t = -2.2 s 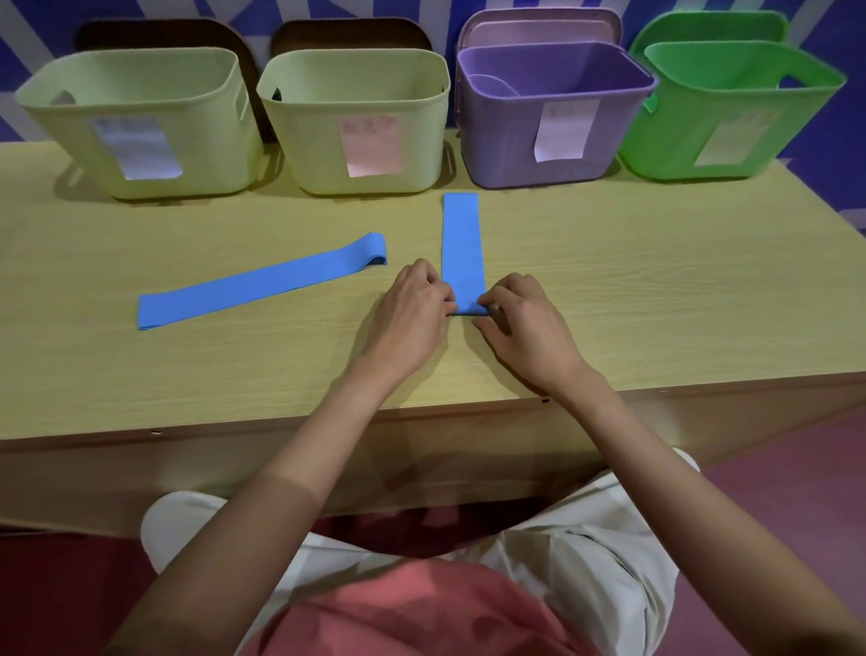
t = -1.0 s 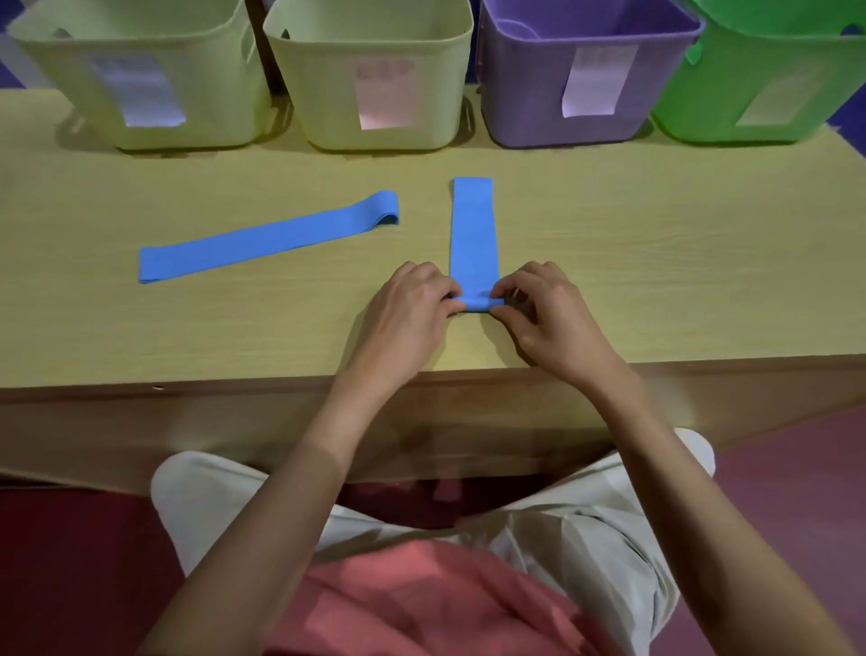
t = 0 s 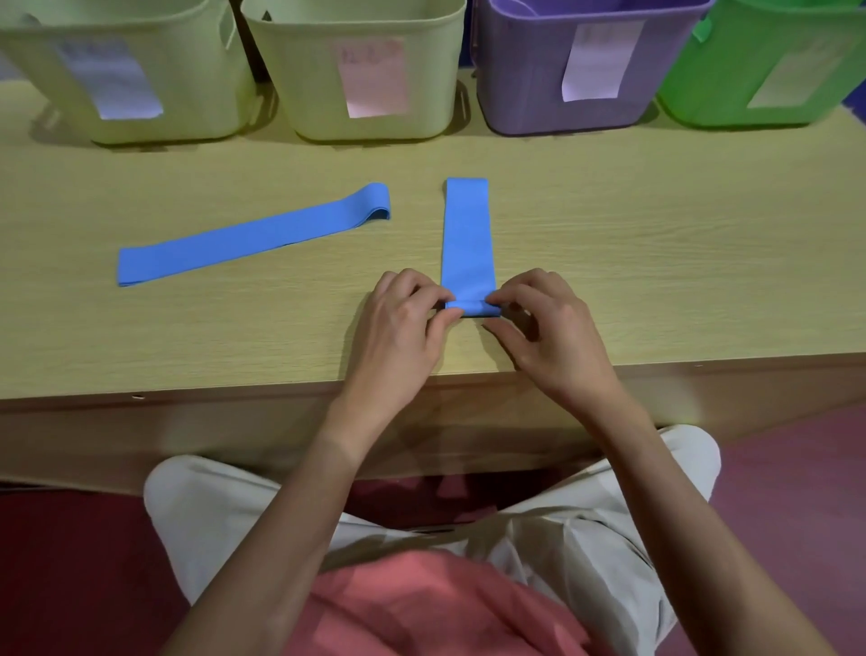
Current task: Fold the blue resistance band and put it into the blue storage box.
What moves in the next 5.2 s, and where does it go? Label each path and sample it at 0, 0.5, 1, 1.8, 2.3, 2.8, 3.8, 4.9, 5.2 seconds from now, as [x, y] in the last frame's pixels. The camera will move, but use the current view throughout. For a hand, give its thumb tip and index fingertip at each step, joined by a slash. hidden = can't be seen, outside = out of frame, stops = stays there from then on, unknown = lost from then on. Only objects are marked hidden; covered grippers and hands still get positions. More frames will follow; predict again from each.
blue resistance band: [468, 250] [467, 247] [464, 241] [469, 243] [467, 244] [466, 245] [468, 242] [470, 235] [469, 232]
left hand: [453, 305]/[446, 298] [450, 300]/[449, 289] [460, 289]/[455, 259] [469, 302]/[461, 260] [470, 306]/[468, 266] [467, 300]/[461, 280] [462, 279]/[458, 272] [461, 278]/[457, 254] [457, 266]/[458, 260]
right hand: [492, 315]/[491, 299] [494, 292]/[488, 283] [486, 291]/[485, 278] [486, 293]/[485, 281] [490, 301]/[489, 287] [487, 289]/[483, 280] [479, 290]/[489, 272] [480, 278]/[479, 253] [483, 272]/[480, 242]

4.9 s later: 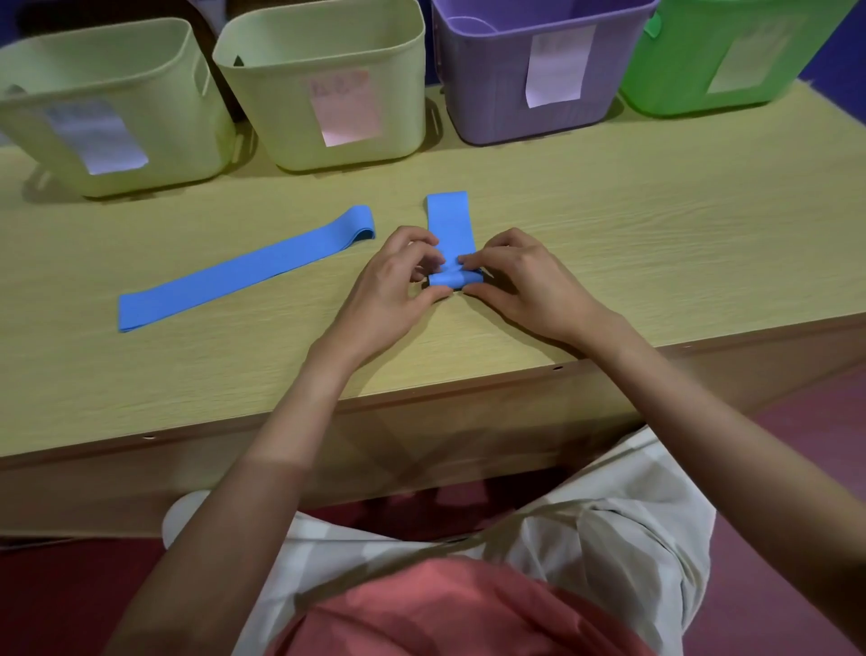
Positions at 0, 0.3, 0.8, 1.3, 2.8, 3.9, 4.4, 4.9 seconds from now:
blue resistance band: [453, 245] [452, 243] [452, 243] [450, 240] [451, 234] [450, 229] [448, 263] [447, 257]
left hand: [449, 287]/[443, 265] [444, 277]/[444, 270] [441, 269]/[443, 261] [442, 270]/[440, 263] [437, 244]/[428, 251] [436, 244]/[433, 233] [440, 287]/[427, 275] [434, 262]/[423, 260]
right hand: [467, 286]/[464, 261] [470, 279]/[463, 251] [467, 285]/[468, 257] [464, 273]/[463, 257] [460, 265]/[462, 250] [469, 252]/[469, 234] [466, 276]/[462, 266] [466, 273]/[464, 251]

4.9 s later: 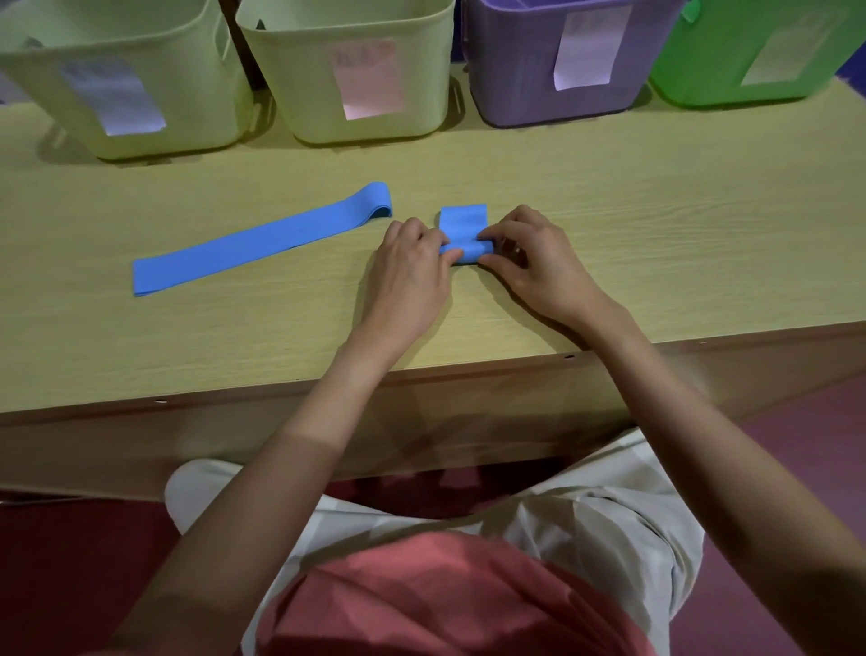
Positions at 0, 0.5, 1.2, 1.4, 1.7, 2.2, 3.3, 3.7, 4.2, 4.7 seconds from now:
blue resistance band: [464, 239] [465, 236] [463, 267] [463, 263] [463, 260] [467, 257] [435, 206] [357, 125] outside outside
left hand: [451, 243]/[439, 241] [446, 252]/[445, 234] [452, 274]/[446, 250] [451, 275]/[442, 261] [451, 261]/[443, 242] [449, 259]/[442, 248] [425, 220]/[414, 209] [352, 153]/[345, 131] [186, 24]/[173, 4] [120, 7]/outside
right hand: [483, 256]/[482, 234] [483, 247]/[485, 233] [481, 275]/[479, 260] [480, 273]/[481, 253] [482, 275]/[485, 255] [477, 275]/[484, 244] [450, 221]/[443, 180] [368, 133]/[364, 101] [193, 3]/outside outside

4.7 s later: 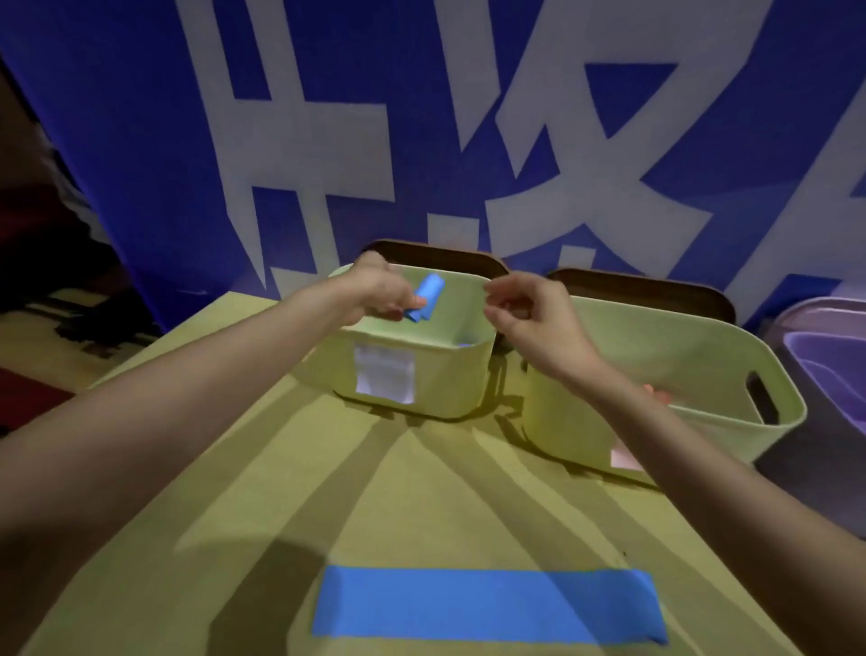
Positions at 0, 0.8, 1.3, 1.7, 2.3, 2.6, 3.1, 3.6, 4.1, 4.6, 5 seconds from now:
blue resistance band: [426, 296] [440, 344] [442, 343] [444, 340] hidden hidden hidden hidden hidden hidden hidden
blue resistance band: [487, 605] [487, 605] [487, 605] [487, 605] [487, 605] [494, 610] [494, 608] [589, 639] outside outside outside
left hand: [423, 304]/[410, 291] [437, 346]/[430, 347] [444, 354]/[426, 352] [436, 303]/[423, 305] [342, 479]/[334, 455] [348, 553]/[300, 532] [328, 598]/[304, 556] [390, 572]/[378, 550] [482, 567]/[489, 537] [635, 495]/[665, 512] [688, 551]/[709, 553]
right hand: [486, 305]/[484, 286] [466, 313]/[462, 298] [476, 300]/[482, 268] [519, 301]/[537, 296] [652, 560]/[651, 512] [657, 576]/[657, 595] [645, 624]/[647, 609] outside outside outside outside

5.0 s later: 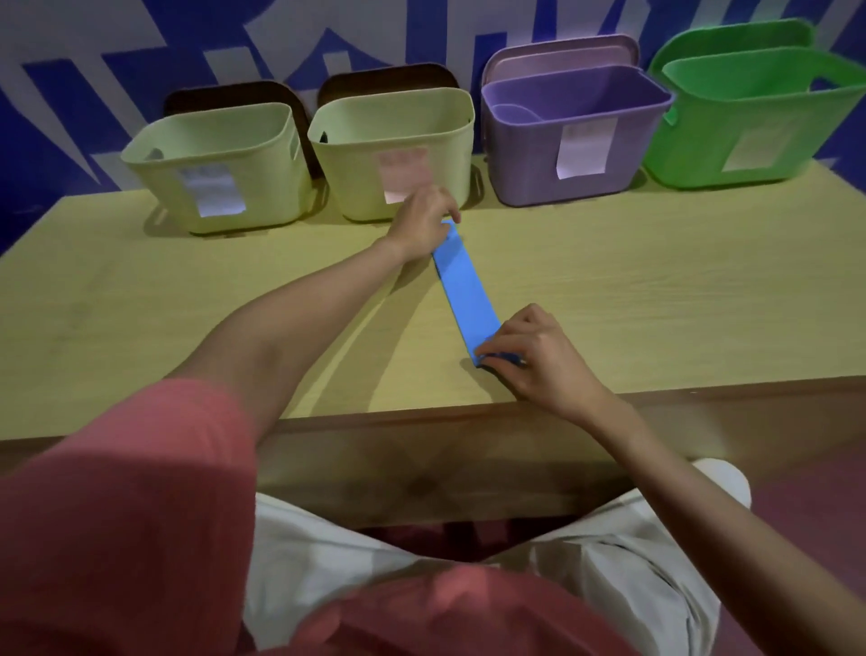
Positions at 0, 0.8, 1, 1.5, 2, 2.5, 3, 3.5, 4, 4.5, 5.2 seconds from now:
blue resistance band: [467, 293] [464, 309] [463, 309] [462, 308] [463, 311] [462, 312] [461, 308] stops
left hand: [431, 229]/[446, 228] [468, 388]/[465, 379] [468, 387]/[467, 377] [461, 372]/[464, 367] [465, 384]/[462, 383] [464, 381]/[461, 379] [464, 368]/[464, 371] [458, 361]/[465, 366] [466, 362]/[463, 357] [467, 375]/[461, 366] [458, 354]/[459, 355]
right hand: [483, 361]/[476, 351] [494, 388]/[494, 381] [499, 383]/[494, 368] [499, 368]/[495, 364] [497, 378]/[495, 373] [493, 381]/[498, 375] [491, 370]/[495, 369] [493, 363]/[495, 366] [493, 374]/[495, 368] [491, 364]/[490, 364] [485, 362]/[491, 358]

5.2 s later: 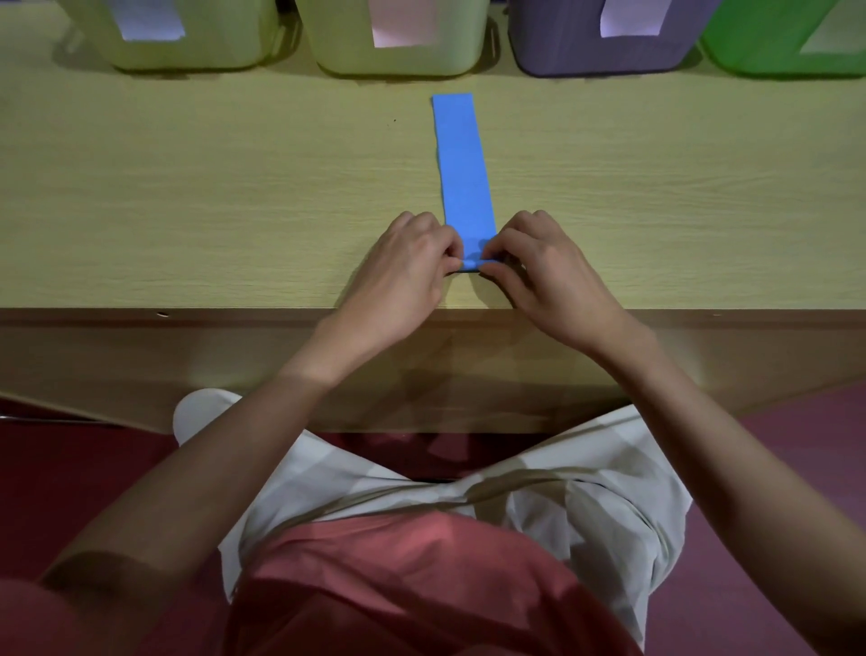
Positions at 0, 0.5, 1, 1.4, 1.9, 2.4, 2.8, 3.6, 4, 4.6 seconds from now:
right hand: [484, 261]/[491, 258] [489, 253]/[494, 256] [490, 250]/[494, 250] [485, 252]/[491, 249] [482, 247]/[482, 245] [483, 248]/[479, 246] [483, 259]/[490, 245] [485, 253]/[487, 237] [486, 244]/[482, 238] [488, 263]/[491, 243]

